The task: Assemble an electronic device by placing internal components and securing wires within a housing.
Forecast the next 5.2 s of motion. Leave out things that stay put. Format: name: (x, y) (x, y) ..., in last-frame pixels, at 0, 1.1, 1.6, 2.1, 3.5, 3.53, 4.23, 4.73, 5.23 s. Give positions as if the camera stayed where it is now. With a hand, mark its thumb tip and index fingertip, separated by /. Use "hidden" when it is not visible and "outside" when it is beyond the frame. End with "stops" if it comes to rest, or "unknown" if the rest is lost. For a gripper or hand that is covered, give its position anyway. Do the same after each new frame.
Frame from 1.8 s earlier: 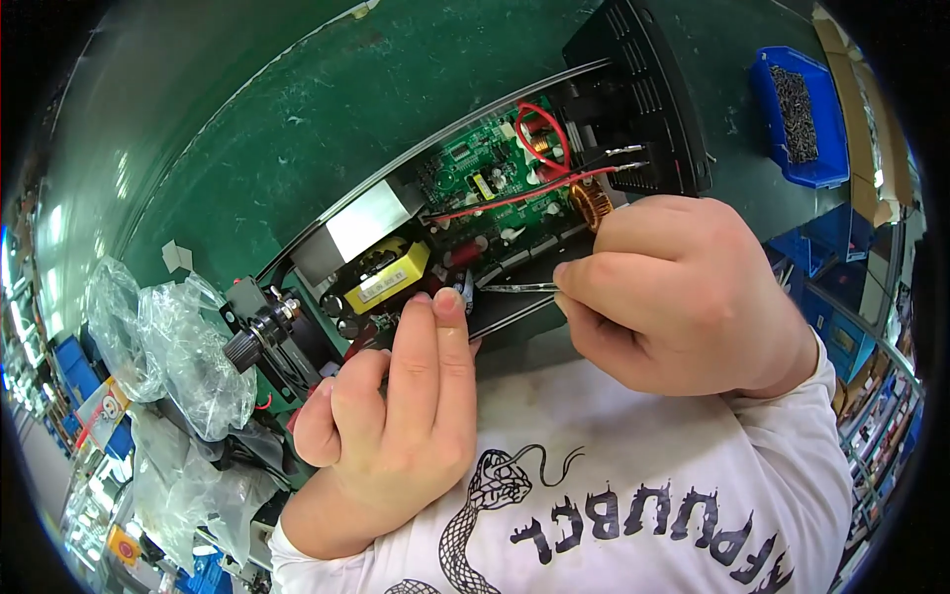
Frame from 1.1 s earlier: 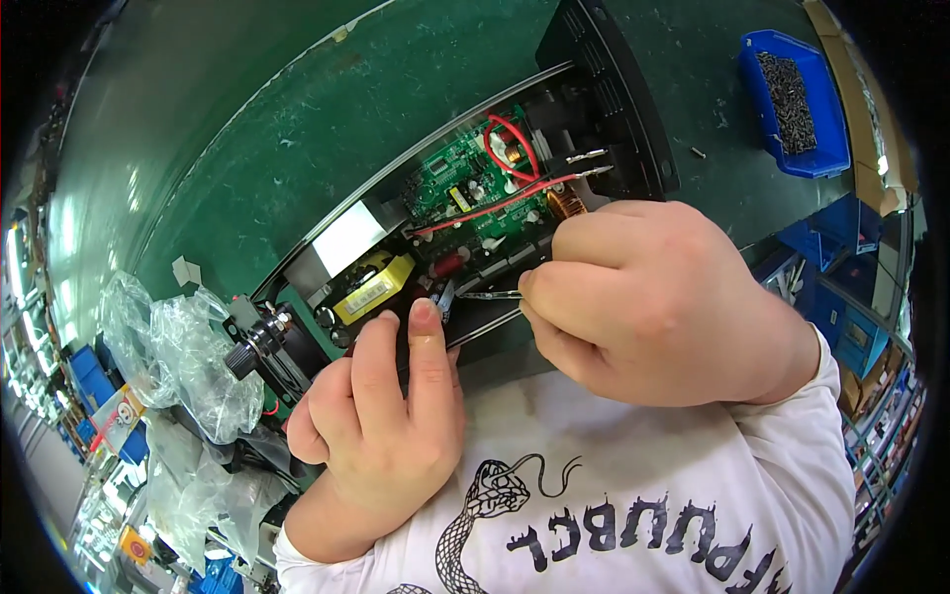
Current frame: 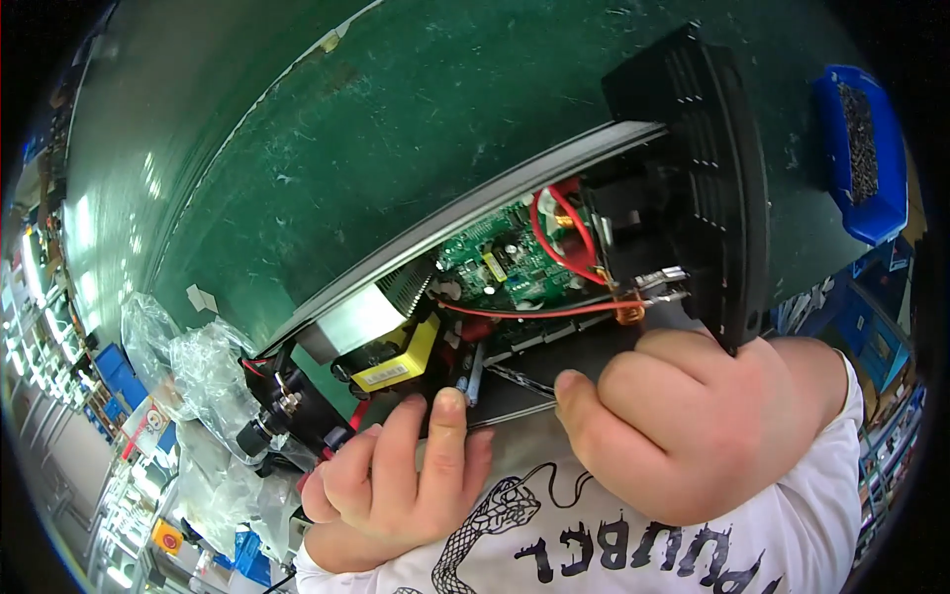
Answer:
open black inverter housing with circuit board: (475, 290) (479, 296) (478, 300) (467, 301) (442, 312) stops
metal tweezers: (540, 388) (528, 396) (525, 400) (507, 411) (743, 50) stops
left hand: (472, 427)/(442, 389) (464, 413)/(373, 354) (449, 411)/(376, 355) (431, 410)/(354, 354) (446, 402)/(433, 394) (446, 400)/(434, 393) (459, 408)/(455, 410) (502, 463)/(515, 473) (407, 458)/(491, 388)
right hand: (608, 407)/(591, 391) (594, 418)/(617, 390) (578, 431)/(606, 404) (621, 452)/(638, 429) (763, 123)/(763, 102) (759, 152)/(759, 131) (756, 213)/(746, 180) (737, 234)/(724, 213) (735, 220)/(723, 194)

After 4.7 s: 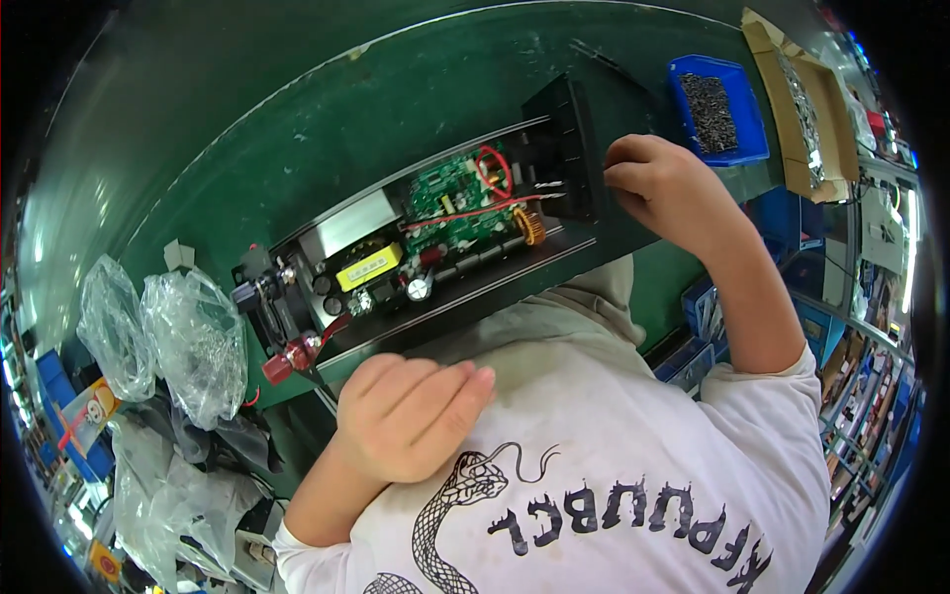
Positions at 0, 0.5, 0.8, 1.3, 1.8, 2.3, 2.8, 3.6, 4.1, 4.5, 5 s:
gray cloth rag: (226, 441) (226, 441) (226, 441) (226, 441) (189, 418) (222, 435) stops
small screw: (607, 178) (607, 182) (607, 184) hidden hidden hidden hidden (516, 343) (531, 333) (543, 325) (547, 294)
left hand: (463, 385)/(480, 378) (383, 356)/(451, 295) (396, 367)/(432, 300) (274, 429)/(247, 415) (225, 421)/(213, 408) (398, 431)/(383, 422) (473, 402)/(490, 391) (454, 300)/(451, 289) (442, 280)/(438, 277) (449, 274)/(441, 279) (455, 274)/(451, 281)
right hand: (626, 196)/(611, 179) (623, 188)/(609, 168) (624, 180)/(611, 168) (652, 177)/(648, 166) (641, 211)/(642, 205) (517, 386)/(505, 375) (490, 387)/(484, 380) (516, 330)/(542, 323) (524, 327)/(534, 321) (539, 326)/(532, 317) (539, 296)/(541, 288)

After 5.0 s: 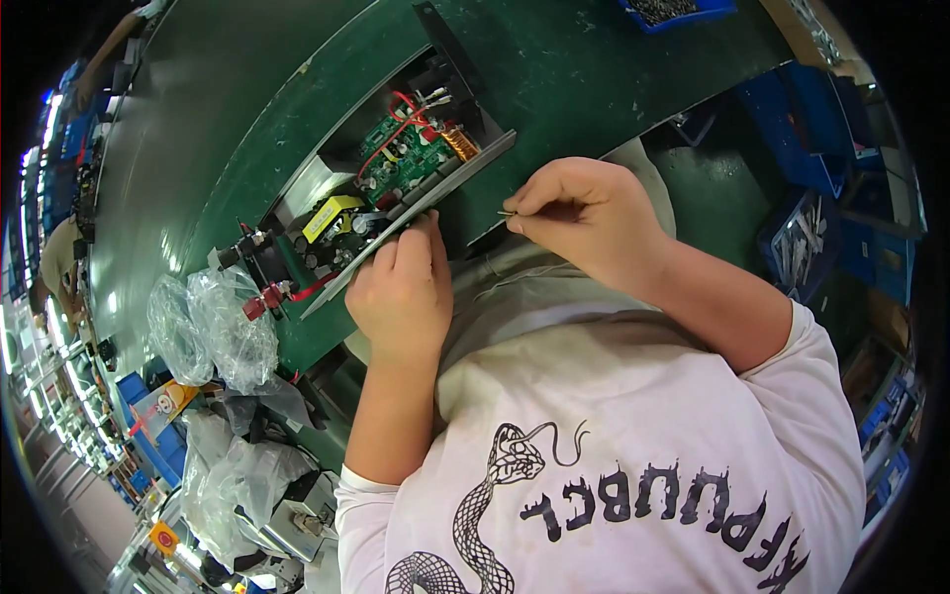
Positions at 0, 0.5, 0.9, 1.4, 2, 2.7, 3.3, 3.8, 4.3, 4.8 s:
small screw: (506, 212) (467, 193) (465, 194) hidden hidden hidden hidden hidden hidden hidden
left hand: (431, 221)/(427, 228) (428, 231)/(430, 237) (435, 229)/(430, 244) (451, 248)/(443, 251) (424, 226)/(398, 211) (424, 229)/(403, 217) (414, 236)/(400, 209) (423, 219)/(415, 204) (425, 219)/(422, 206) (428, 330)/(413, 294)
right hand: (520, 224)/(517, 215) (493, 214)/(483, 210) (491, 213)/(481, 212) (488, 208)/(481, 208) (483, 199)/(491, 195) (490, 184)/(495, 150) (493, 197)/(488, 175) (471, 175)/(460, 170) (477, 175)/(475, 180) (547, 130)/(491, 105)

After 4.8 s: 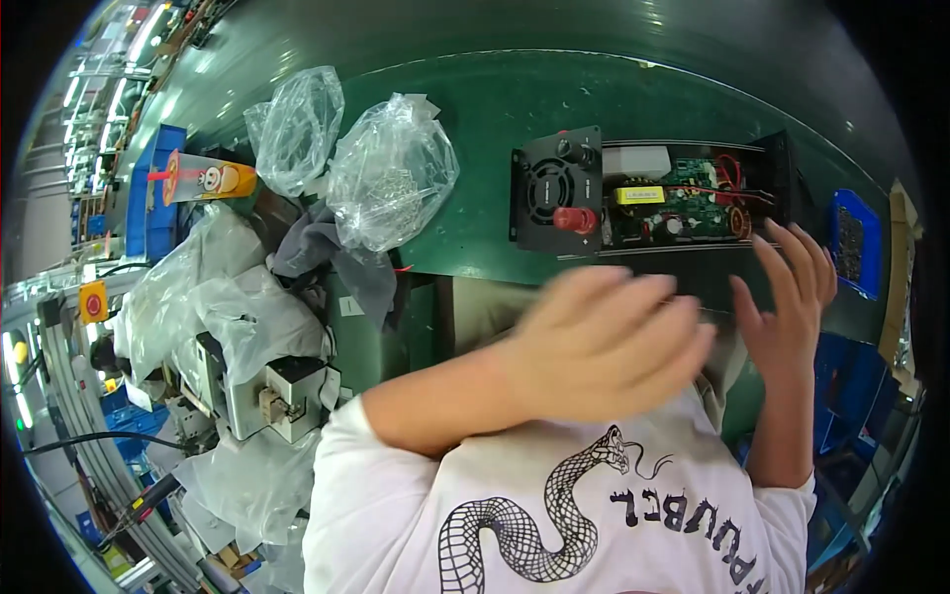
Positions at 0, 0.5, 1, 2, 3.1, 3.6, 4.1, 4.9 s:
open black inverter housing with circuit board: (656, 193) (656, 193) (656, 193) (656, 193) (642, 186) (626, 187) (623, 198) (631, 221)
left hand: (661, 348)/(694, 325) (391, 192)/(380, 177) (383, 190)/(376, 187) (614, 338)/(621, 328) (647, 294)/(611, 231) (628, 290)/(588, 231) (633, 301)/(591, 236) (629, 322)/(607, 255)
right hand: (755, 281)/(756, 245) (740, 288)/(746, 258) (739, 298)/(746, 276) (623, 337)/(625, 327) (630, 285)/(629, 270) (625, 288)/(623, 269) (628, 288)/(633, 283) (634, 276)/(634, 260)

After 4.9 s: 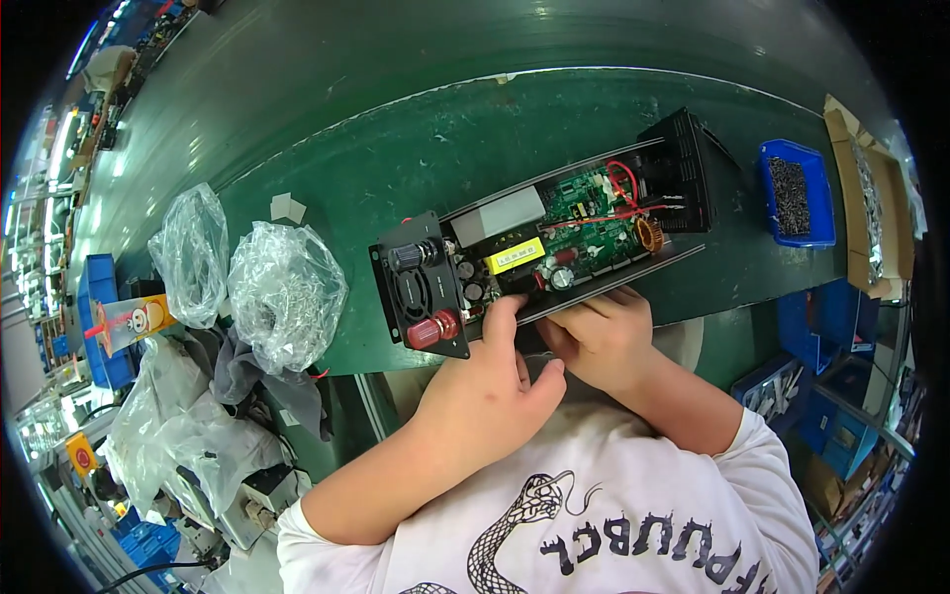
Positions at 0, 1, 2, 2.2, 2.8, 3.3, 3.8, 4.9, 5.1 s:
open black inverter housing with circuit board: (543, 238) (524, 69) outside stops
gray cloth rag: (270, 382) (270, 382) (270, 382) (270, 382) (250, 363) (166, 427) (532, 429) (552, 399) (568, 356)
left hand: (546, 374)/(509, 306) (488, 344)/(482, 344) (514, 319)/(498, 306) (514, 313)/(499, 302) (272, 349)/(253, 343) (141, 430)/(138, 411) (505, 395)/(485, 363) (555, 462)/(585, 452) (552, 447)/(579, 424)
right hand: (546, 315)/(539, 304) (522, 117)/(549, 96) (484, 203)/(434, 146) (564, 240)/(557, 188) (540, 260)/(533, 218) (541, 262)/(532, 226) (464, 350)/(435, 282) (590, 311)/(548, 305) (572, 315)/(566, 299)

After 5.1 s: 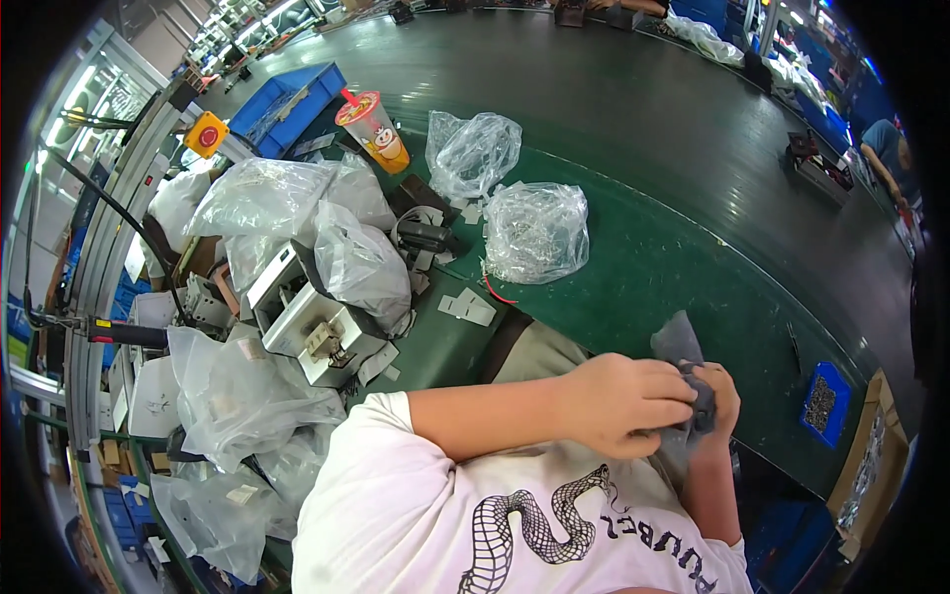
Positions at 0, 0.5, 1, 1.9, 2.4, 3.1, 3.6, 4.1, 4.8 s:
gray cloth rag: (689, 386) (660, 400) (671, 384) (638, 359) (469, 246) (438, 230) hidden hidden hidden
left hand: (648, 438)/(689, 415) (677, 387)/(686, 314) (682, 391)/(696, 381) (658, 348)/(669, 316) (480, 238)/(465, 212) (457, 260)/(446, 237) (551, 336)/(523, 334) (547, 325)/(563, 319) (565, 340)/(580, 330)
right hand: (681, 385)/(686, 372) (634, 392)/(649, 347) (656, 412)/(681, 345) (601, 399)/(655, 329) (629, 391)/(640, 359) (669, 395)/(669, 384) (806, 414)/(809, 414) (815, 397)/(816, 394) (808, 385)/(803, 381)

